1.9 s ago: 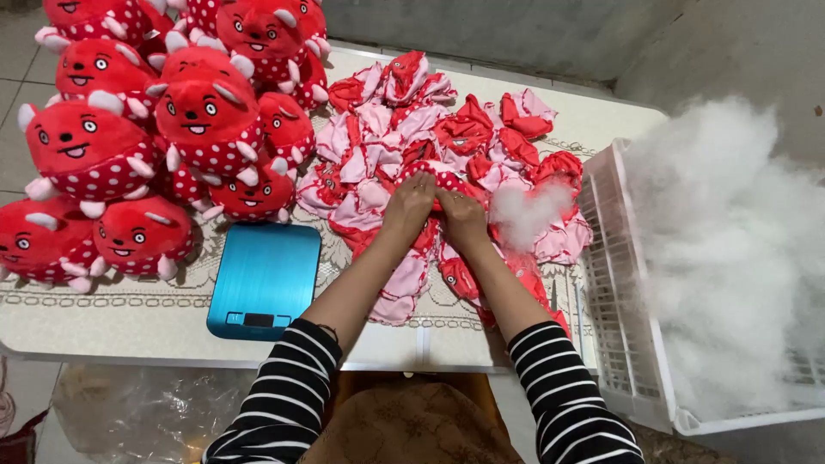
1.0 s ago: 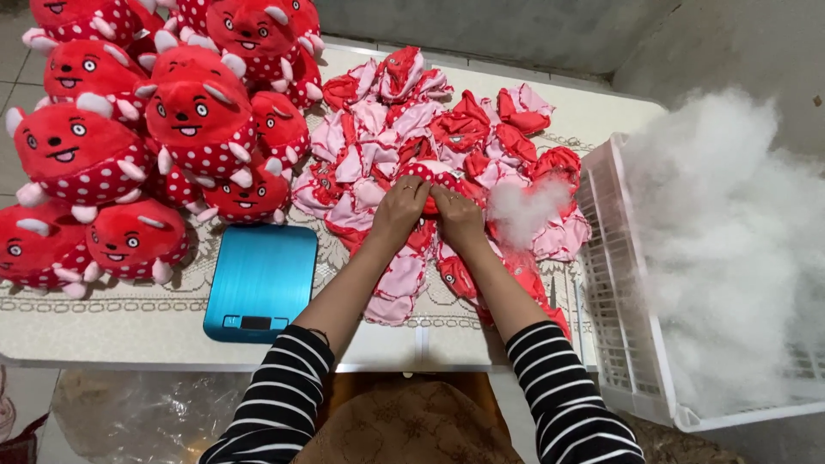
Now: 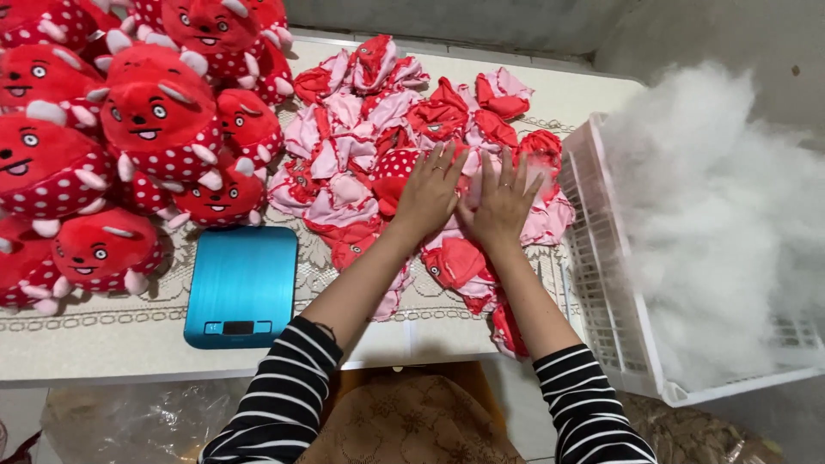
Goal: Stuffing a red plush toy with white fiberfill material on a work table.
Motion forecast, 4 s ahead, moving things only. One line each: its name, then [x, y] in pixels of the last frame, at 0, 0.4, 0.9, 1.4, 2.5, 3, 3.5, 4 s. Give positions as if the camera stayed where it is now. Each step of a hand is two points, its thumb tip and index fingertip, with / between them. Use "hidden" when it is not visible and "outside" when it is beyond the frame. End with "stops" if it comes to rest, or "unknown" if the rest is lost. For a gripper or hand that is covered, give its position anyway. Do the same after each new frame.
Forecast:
white fiberfill clump: [496, 184] [514, 181] [513, 184] [506, 176] [518, 179] [498, 187] stops
small white fiberfill tuft: hidden hidden hidden hidden [441, 182] [439, 191] [415, 182] [406, 193]
left hand: [454, 189]/[467, 151] [470, 185]/[485, 165] [473, 188]/[488, 166] [451, 180]/[450, 182] [433, 176]/[433, 170] [435, 195]/[436, 167] [393, 195]/[389, 149] [397, 182]/[392, 144]
right hand: [465, 190]/[482, 151] [488, 182]/[486, 183] [479, 186]/[484, 183] [481, 192]/[476, 171] [482, 185]/[491, 166] [436, 204]/[436, 179] [424, 186]/[416, 178] [406, 194]/[410, 175]

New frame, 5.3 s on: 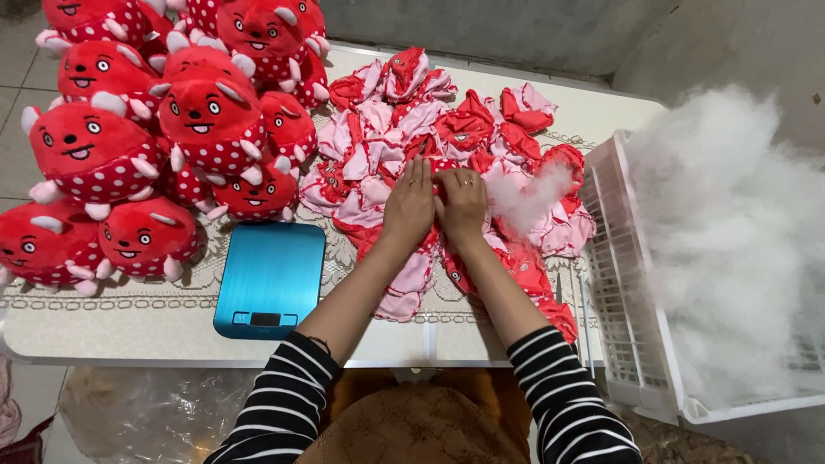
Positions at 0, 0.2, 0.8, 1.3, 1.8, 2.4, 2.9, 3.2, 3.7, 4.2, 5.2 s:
left hand: [433, 197]/[428, 160] [432, 192]/[431, 164] [421, 190]/[428, 161] [419, 198]/[428, 176] [417, 191]/[423, 167] [417, 196]/[425, 175] [413, 200]/[420, 183] [411, 199]/[418, 180] [406, 198]/[411, 169] [434, 205]/[436, 187] [431, 215]/[428, 197]
right hand: [438, 191]/[436, 174] [435, 168]/[434, 156] [438, 183]/[426, 152] [427, 172]/[423, 159] [444, 196]/[426, 166] [431, 202]/[424, 159] [427, 174]/[421, 161] [419, 208]/[412, 161] [432, 188]/[428, 166] [442, 194]/[438, 182] [436, 199]/[433, 196]

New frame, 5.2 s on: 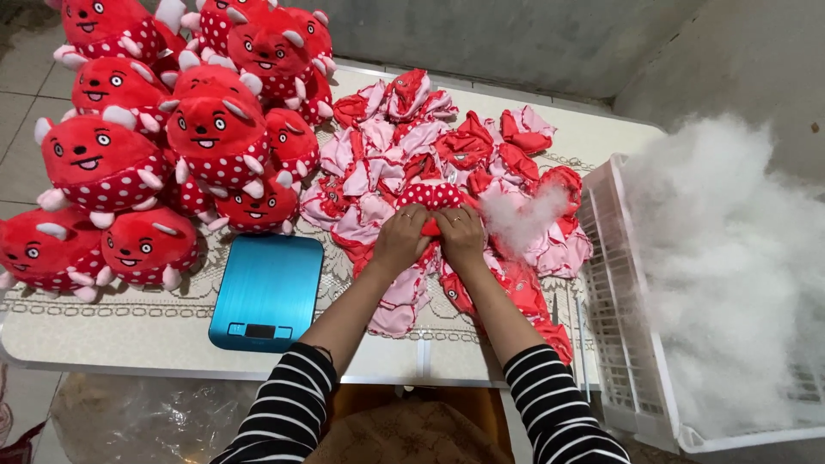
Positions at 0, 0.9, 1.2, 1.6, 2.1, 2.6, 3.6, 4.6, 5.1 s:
white fiberfill clump: [521, 218] [521, 218] [521, 218] [521, 218] [521, 218] [521, 218] [521, 218] [532, 199] [531, 200]
left hand: [430, 231]/[427, 214] [429, 221]/[431, 214] [422, 214]/[433, 196] [419, 214]/[427, 209] [428, 220]/[429, 210] [422, 219]/[422, 216] [421, 220]/[429, 211] [483, 209]/[493, 191] [485, 210]/[483, 207]
right hand: [435, 216]/[433, 213] [436, 214]/[434, 207] [439, 217]/[438, 207] [437, 222]/[435, 204] [444, 218]/[437, 208] [434, 222]/[429, 199] [443, 216]/[433, 203] [492, 210]/[493, 199] [501, 208]/[500, 200]

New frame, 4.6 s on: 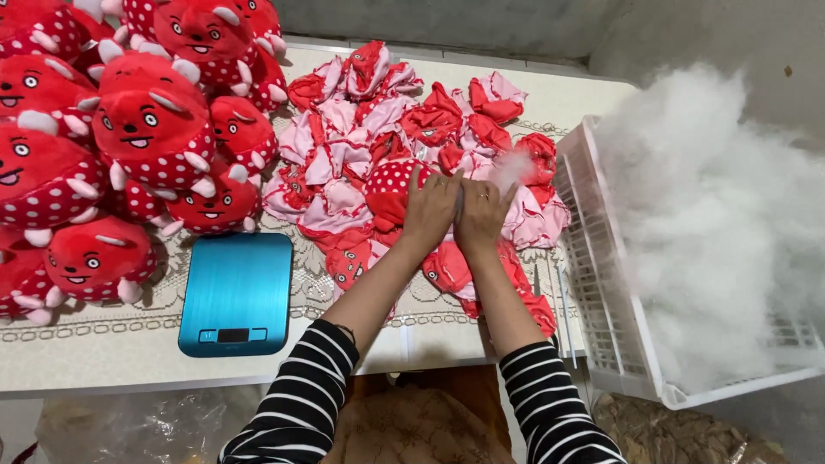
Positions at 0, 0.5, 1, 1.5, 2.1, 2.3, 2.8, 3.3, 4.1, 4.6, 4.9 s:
white fiberfill clump: [503, 175] [502, 176] [501, 175] [508, 178] [502, 194] stops
small white fiberfill tuft: hidden hidden hidden [441, 186] [419, 203] [409, 207] [407, 207] [404, 208] hidden hidden hidden
left hand: [453, 191]/[461, 170] [455, 191]/[453, 189] [455, 191]/[462, 174] [435, 186]/[431, 186] [422, 203]/[407, 187] [408, 207]/[408, 187] [393, 202]/[405, 174] [392, 199]/[388, 167] [393, 203]/[386, 171] [389, 213]/[393, 169] [373, 202]/[380, 172]
right hand: [462, 191]/[462, 179] [472, 188]/[470, 179] [466, 185]/[466, 178] [474, 187]/[477, 177] [418, 211]/[423, 190] [410, 208]/[402, 196] [404, 219]/[394, 208] [405, 202]/[404, 178] [401, 201]/[390, 163] [412, 189]/[393, 149] [404, 203]/[385, 152]

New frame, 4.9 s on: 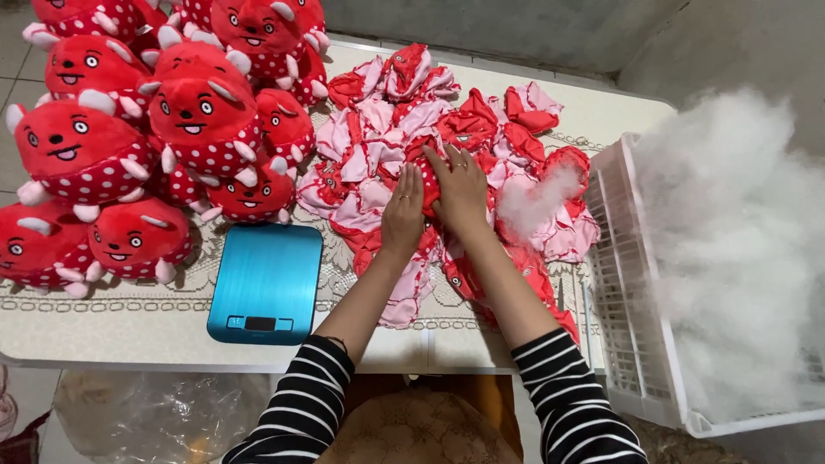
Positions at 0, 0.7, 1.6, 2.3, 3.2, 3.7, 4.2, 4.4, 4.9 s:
red polka-dot plush toy: [429, 184] [431, 187] [439, 190] [445, 194] [441, 190] stops
left hand: [409, 199]/[420, 169] [414, 198]/[422, 170] [424, 193]/[434, 174] [431, 194]/[445, 172] [431, 208]/[438, 180] [422, 200]/[433, 170] [424, 199]/[438, 179] [421, 198]/[429, 170] [426, 197]/[435, 172]

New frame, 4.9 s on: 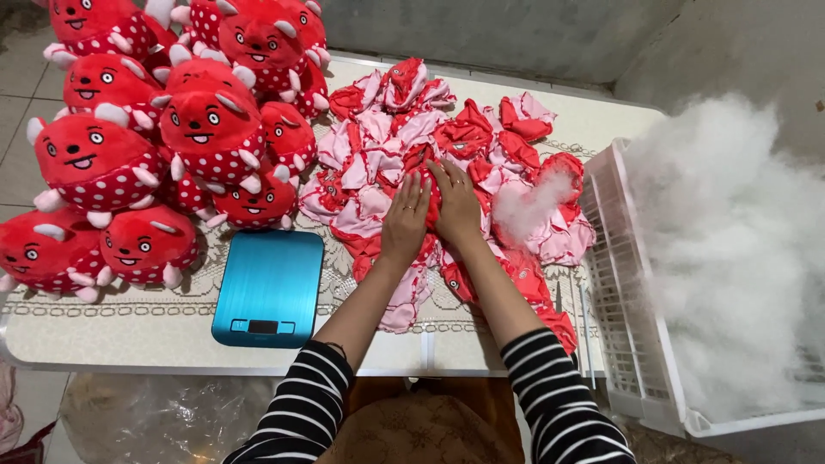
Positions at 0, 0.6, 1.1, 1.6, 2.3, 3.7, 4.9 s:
left hand: [422, 203]/[430, 179] [419, 204]/[431, 184] [419, 205]/[434, 178] [429, 204]/[429, 166] [419, 193]/[427, 165] [427, 202]/[419, 155] [414, 174]/[414, 168]
right hand: [433, 196]/[428, 163] [435, 188]/[428, 166] [442, 190]/[448, 162] [432, 202]/[442, 162] [423, 180]/[426, 157] [437, 181]/[424, 155] [418, 192]/[431, 162]

